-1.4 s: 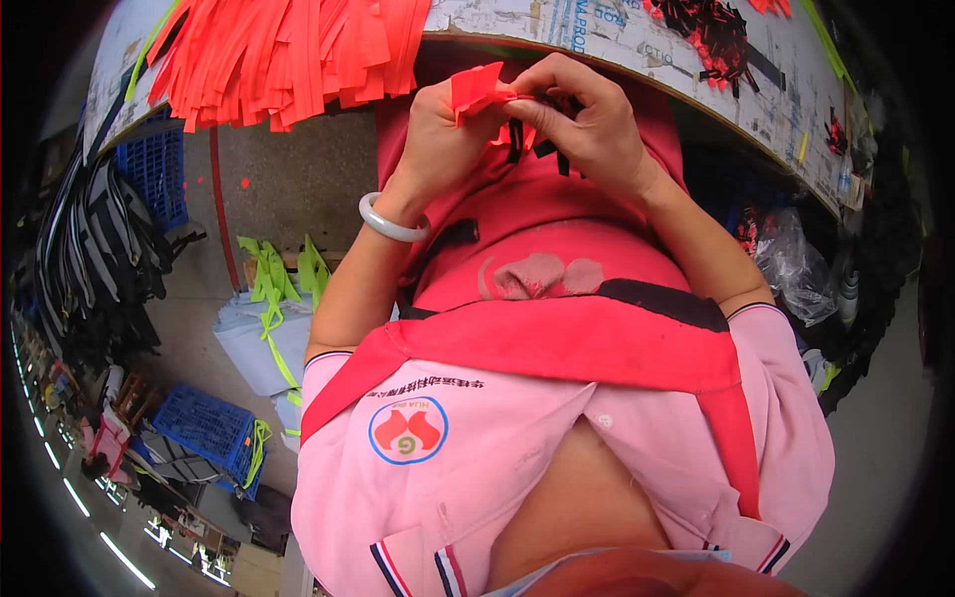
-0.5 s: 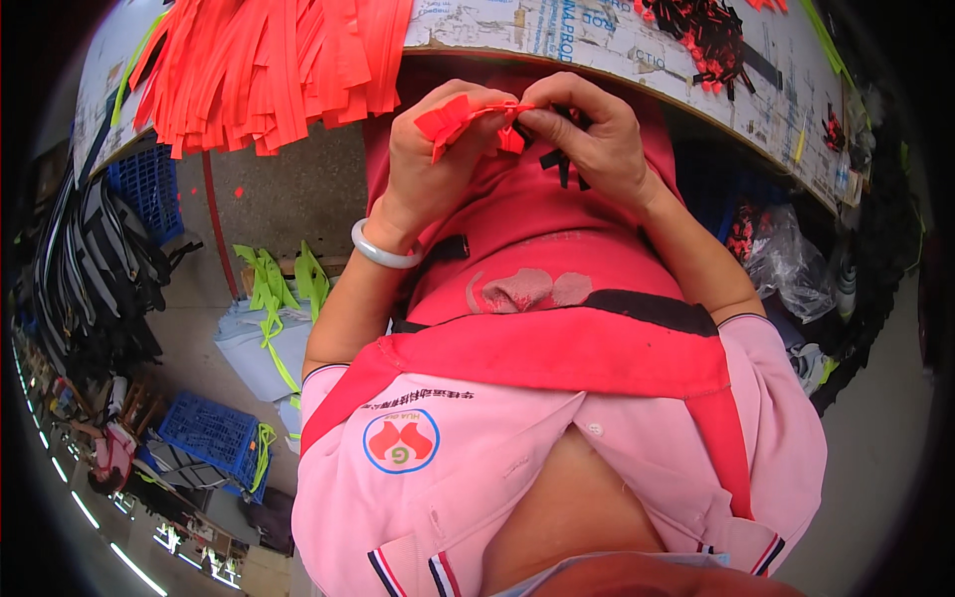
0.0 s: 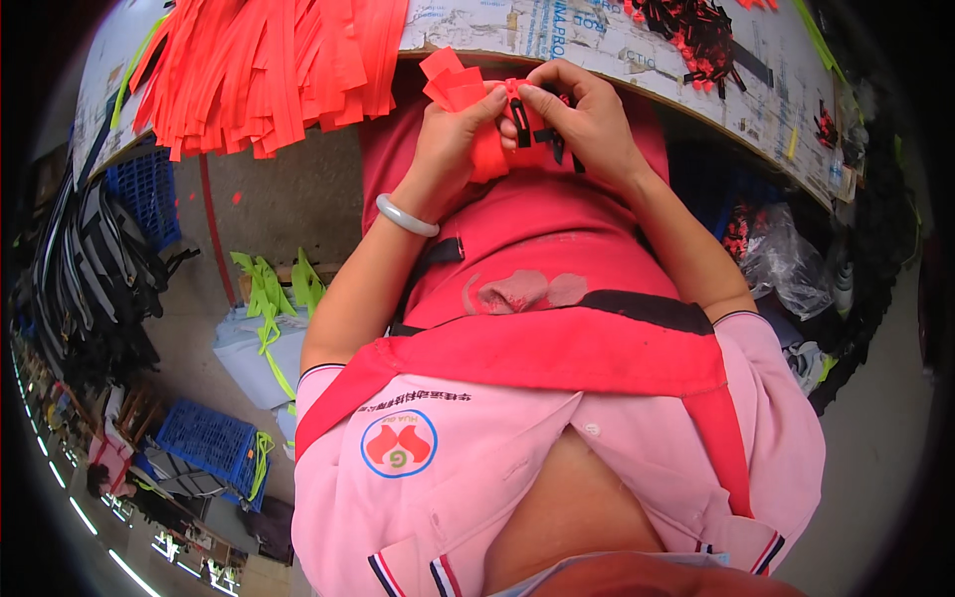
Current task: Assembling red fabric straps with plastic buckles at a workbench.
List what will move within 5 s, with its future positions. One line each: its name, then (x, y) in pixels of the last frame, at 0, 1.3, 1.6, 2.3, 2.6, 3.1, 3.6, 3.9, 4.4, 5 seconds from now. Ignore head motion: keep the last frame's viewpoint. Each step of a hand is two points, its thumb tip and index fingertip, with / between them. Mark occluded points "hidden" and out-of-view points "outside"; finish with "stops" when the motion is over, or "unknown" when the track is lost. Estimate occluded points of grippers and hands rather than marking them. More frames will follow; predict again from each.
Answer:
bundle of red fabric straps: (457, 88) (454, 92) (466, 96) (435, 83) (452, 85) (447, 85) (455, 110) (448, 101) (469, 101) (471, 101)
handful of black and red buckles: (555, 122) (569, 120) (557, 130) (533, 159) (532, 160) (530, 163) (556, 134) (589, 111) (571, 129) (565, 132)
red fabric strap: (495, 137) (527, 132) (520, 145) (506, 109) (508, 117) (504, 120) (540, 80) (525, 115) (513, 142) (522, 147)
red buckle with black pull tab: (519, 118) (506, 127) (509, 143) hidden hidden hidden (521, 130) (530, 111) (534, 149) (519, 140)
left hand: (500, 93)/(508, 89) (509, 93)/(511, 84) (516, 104)/(516, 99) (488, 83)/(494, 69) (501, 94)/(510, 76) (497, 93)/(500, 76) (501, 128)/(504, 120) (502, 117)/(507, 108) (516, 119)/(523, 111) (513, 119)/(517, 112)
right hand: (529, 91)/(528, 95) (530, 104)/(529, 99) (524, 122)/(527, 107) (498, 156)/(490, 136) (497, 165)/(486, 146) (496, 168)/(485, 149) (533, 94)/(525, 86) (554, 78)/(548, 76) (536, 105)/(535, 107) (533, 111)/(531, 105)

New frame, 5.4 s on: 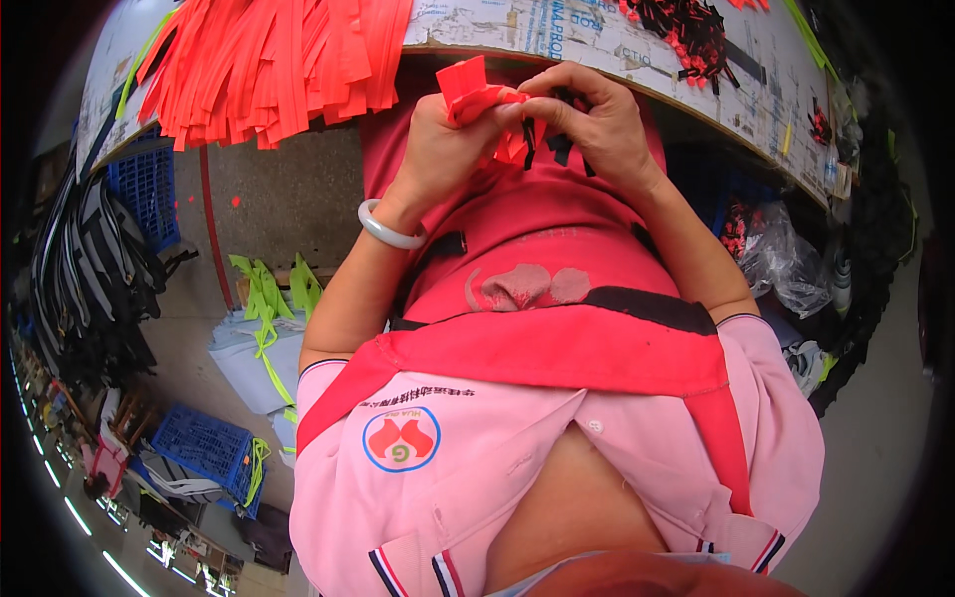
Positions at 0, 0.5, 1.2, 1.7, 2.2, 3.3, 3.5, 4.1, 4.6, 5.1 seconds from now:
bundle of red fabric straps: (467, 93) (449, 86) (440, 84) (445, 85) (445, 87) (470, 106) (466, 95) (390, 116) (404, 96) (441, 82)
handful of black and red buckles: (563, 124) (569, 126) (564, 128) (564, 128) (561, 125) (543, 136) (543, 129) (514, 71) (464, 52) (487, 84)
red fabric strap: (512, 140) (526, 137) (522, 137) (518, 140) (519, 140) (504, 148) (508, 140) (472, 27) (381, 18) (381, 18)
red buckle with black pull tab: (528, 139) (519, 131) (503, 132) (507, 137) (511, 131) hidden hidden hidden hidden hidden
left hand: (516, 111)/(522, 100) (504, 99)/(516, 93) (499, 97)/(503, 92) (497, 102)/(506, 99) (499, 98)/(507, 92) (511, 123)/(516, 116) (510, 115)/(515, 106) (450, 106)/(449, 101) (459, 99)/(450, 74) (485, 109)/(483, 69)
right hand: (533, 103)/(525, 93) (535, 102)/(532, 105) (527, 105)/(526, 110) (528, 109)/(524, 114) (529, 98)/(522, 101) (510, 127)/(511, 113) (508, 117)/(508, 106) (470, 47)/(471, 56) (408, 33)/(404, 37) (461, 102)/(458, 86)

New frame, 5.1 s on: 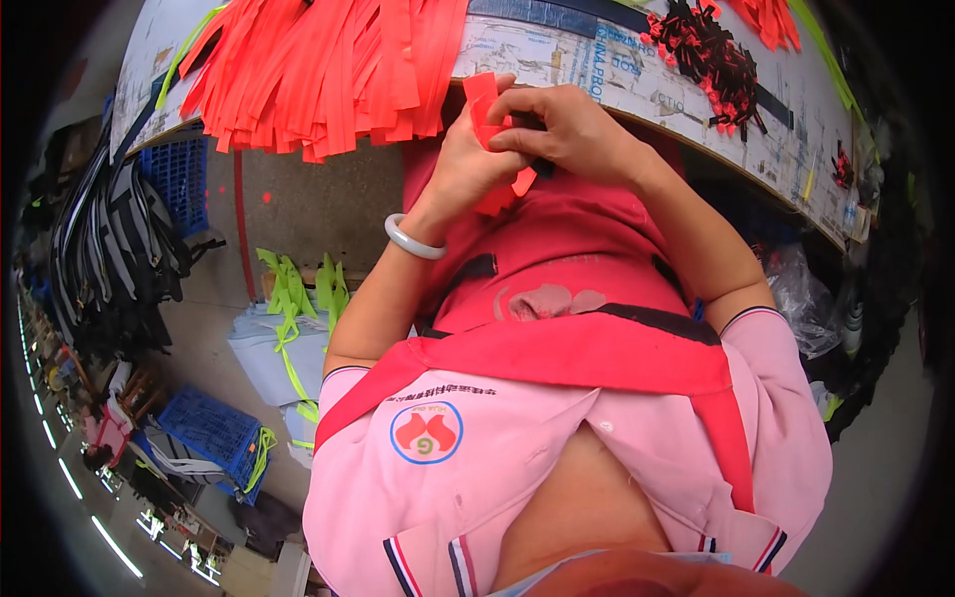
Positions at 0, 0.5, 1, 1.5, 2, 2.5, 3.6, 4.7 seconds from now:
bundle of red fabric straps: (486, 119) (479, 119) (465, 104) (528, 157) (493, 130) (478, 139) (497, 135) (458, 125)
handful of black and red buckles: (530, 125) (560, 135) (566, 145) (557, 162) (568, 161) (598, 156) (583, 165) (581, 153)
red fabric strap: hidden (517, 127) (509, 159) (510, 176) (511, 192) (515, 193) (522, 184) (524, 173)
red buckle with black pull tab: hidden hidden hidden hidden (551, 151) (547, 134) (533, 139) (527, 165)
left hand: (526, 149)/(526, 109) (518, 127)/(529, 124) (519, 124)/(517, 110) (548, 133)/(546, 135) (540, 157)/(537, 161) (535, 158)/(536, 153) (532, 148)/(540, 143) (509, 143)/(522, 140)
right hand: (504, 141)/(502, 125) (532, 106)/(529, 103) (539, 111)/(537, 116) (528, 136)/(527, 150) (537, 114)/(538, 135) (570, 107)/(559, 130) (548, 134)/(540, 138) (541, 148)/(541, 150)

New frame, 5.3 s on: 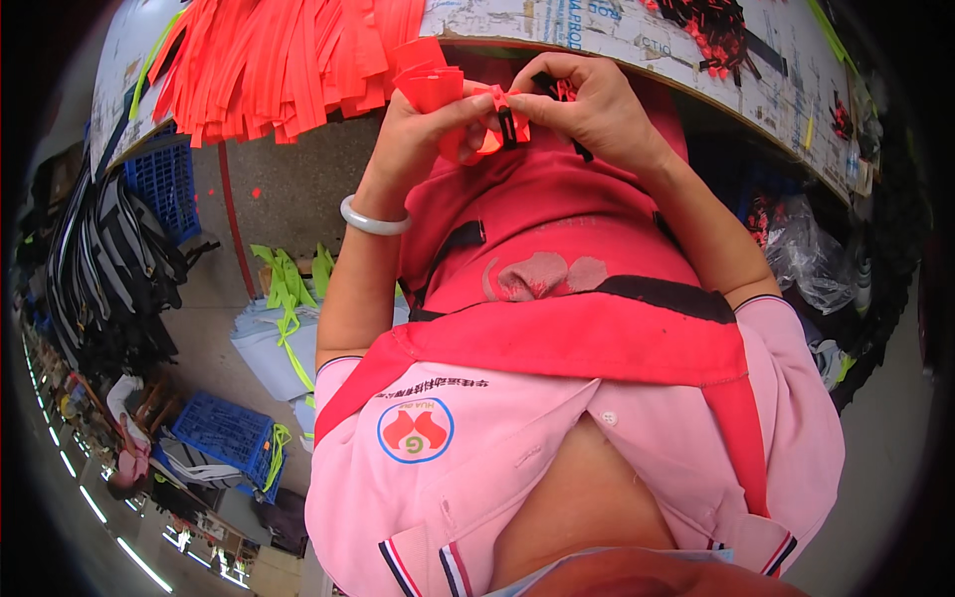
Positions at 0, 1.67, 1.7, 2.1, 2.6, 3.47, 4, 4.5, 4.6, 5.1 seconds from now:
bundle of red fabric straps: (430, 82) (458, 99) (464, 97) (472, 98) (479, 94) (413, 85) (369, 111) (419, 73) (411, 70) (443, 50)
handful of black and red buckles: (561, 99) (549, 105) (550, 104) (554, 104) (552, 103) (531, 114) outside (540, 20) (545, 69) (531, 35)
red fabric strap: (498, 131) (506, 135) (509, 136) (509, 132) (508, 106) (492, 96) outside outside outside hidden
left hand: (482, 94)/(496, 94) (509, 110)/(512, 102) (510, 109)/(514, 102) (511, 106)/(518, 101) (508, 112)/(512, 107) (466, 80)/(467, 74) (424, 97)/(426, 85) (470, 67)/(468, 62) (458, 66)/(457, 61) (496, 66)/(491, 47)
right hand: (516, 99)/(520, 103) (507, 112)/(514, 98) (508, 110)/(516, 97) (510, 112)/(516, 99) (511, 107)/(513, 98) (499, 123)/(489, 109) outside outside (488, 27)/(471, 32) (503, 50)/(500, 46)

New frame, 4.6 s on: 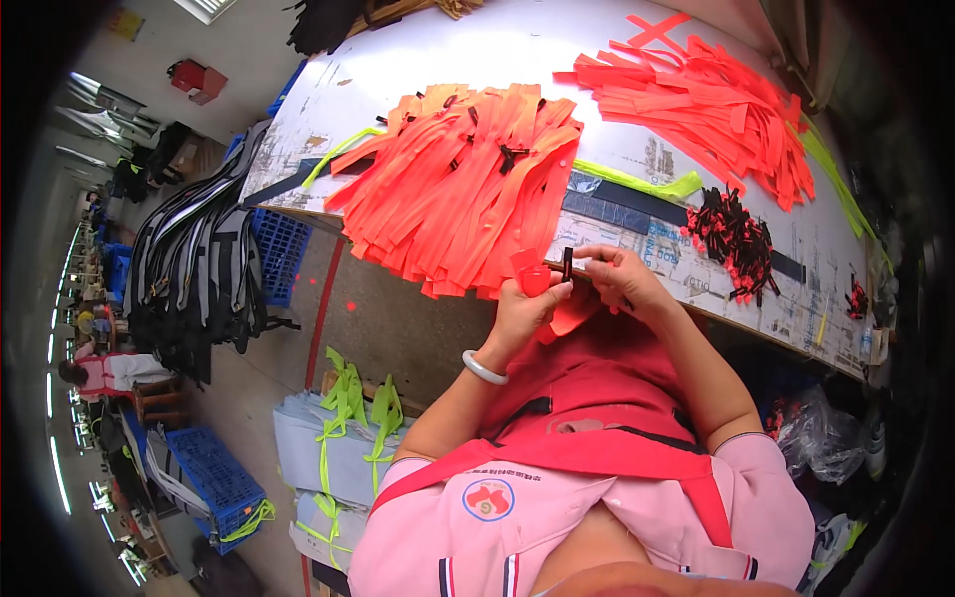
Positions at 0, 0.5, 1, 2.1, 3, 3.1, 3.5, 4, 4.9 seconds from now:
bundle of red fabric straps: (533, 278) (557, 271) (566, 280) (550, 282) (553, 290) (553, 290) (551, 289) (562, 297) (532, 285)
handful of black and red buckles: (618, 298) (614, 274) (597, 283) (606, 300) (620, 301) (619, 302) (628, 302) (626, 306) (628, 337)
red buckle with black pull tab: hidden hidden hidden hidden hidden hidden (600, 292) (593, 307) (566, 317)
left hand: (564, 285)/(563, 280) (588, 292)/(587, 276) (589, 306)/(589, 301) (582, 300)/(583, 294) (584, 301)/(588, 302) (583, 300)/(588, 301) (579, 298)/(586, 298) (585, 310)/(592, 305) (563, 297)/(571, 287)
right hand: (589, 262)/(577, 260) (595, 284)/(593, 278) (582, 290)/(583, 275) (592, 307)/(594, 302) (596, 305)/(592, 302) (596, 304)/(593, 300) (604, 300)/(605, 296) (602, 310)/(600, 302) (602, 333)/(598, 309)

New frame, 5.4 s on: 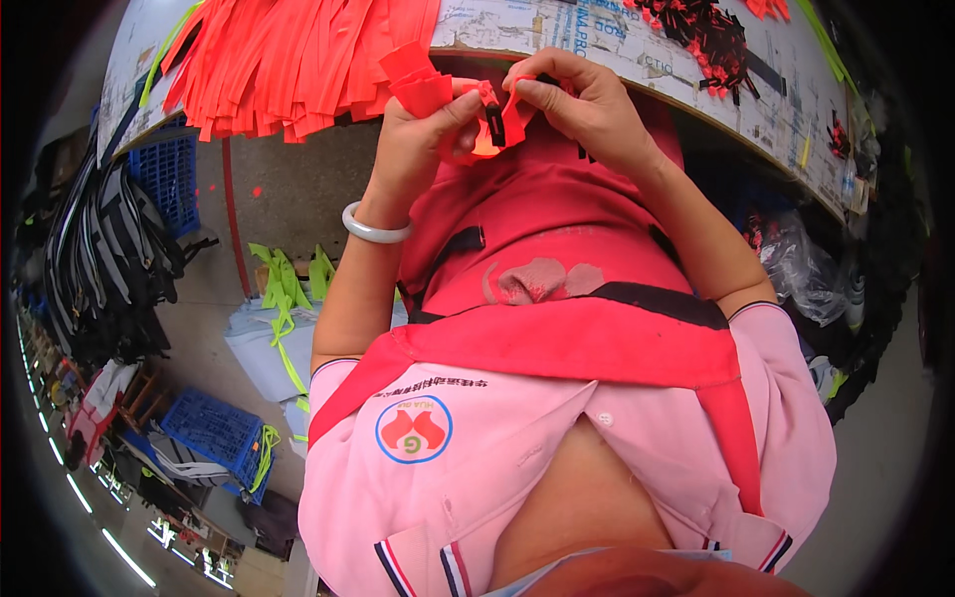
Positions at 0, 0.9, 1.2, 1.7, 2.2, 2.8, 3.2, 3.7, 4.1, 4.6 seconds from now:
bundle of red fabric straps: (419, 85) (429, 97) (433, 91) (451, 104) (465, 106) (476, 98) (461, 73) (519, 76) (505, 68) (483, 69)
handful of black and red buckles: (570, 107) (546, 111) (552, 101) (547, 113) (547, 113) (550, 111) (576, 127) (581, 73) (579, 59) (559, 127)
red fabric strap: (507, 125) (507, 141) (509, 138) (498, 140) (504, 147) (515, 147) (515, 141) (557, 133) (557, 127) (539, 104)
red buckle with black pull tab: (494, 119) (489, 145) (496, 129) (498, 134) (504, 138) (504, 141) (525, 120) (563, 93) (552, 90) (511, 142)
left hand: (471, 93)/(485, 91) (479, 115)/(490, 108) (481, 104)/(493, 102) (491, 117)/(497, 105) (502, 116)/(505, 104) (503, 119)/(512, 114) (513, 95)/(516, 90) (546, 77)/(560, 80) (539, 69)/(548, 72) (532, 79)/(532, 79)
right hand: (518, 86)/(509, 84) (511, 123)/(513, 122) (514, 106)/(512, 106) (503, 126)/(502, 100) (508, 119)/(511, 102) (512, 114)/(515, 100) (529, 89)/(527, 88) (559, 61)/(564, 66) (548, 52)/(554, 59) (528, 128)/(517, 114)

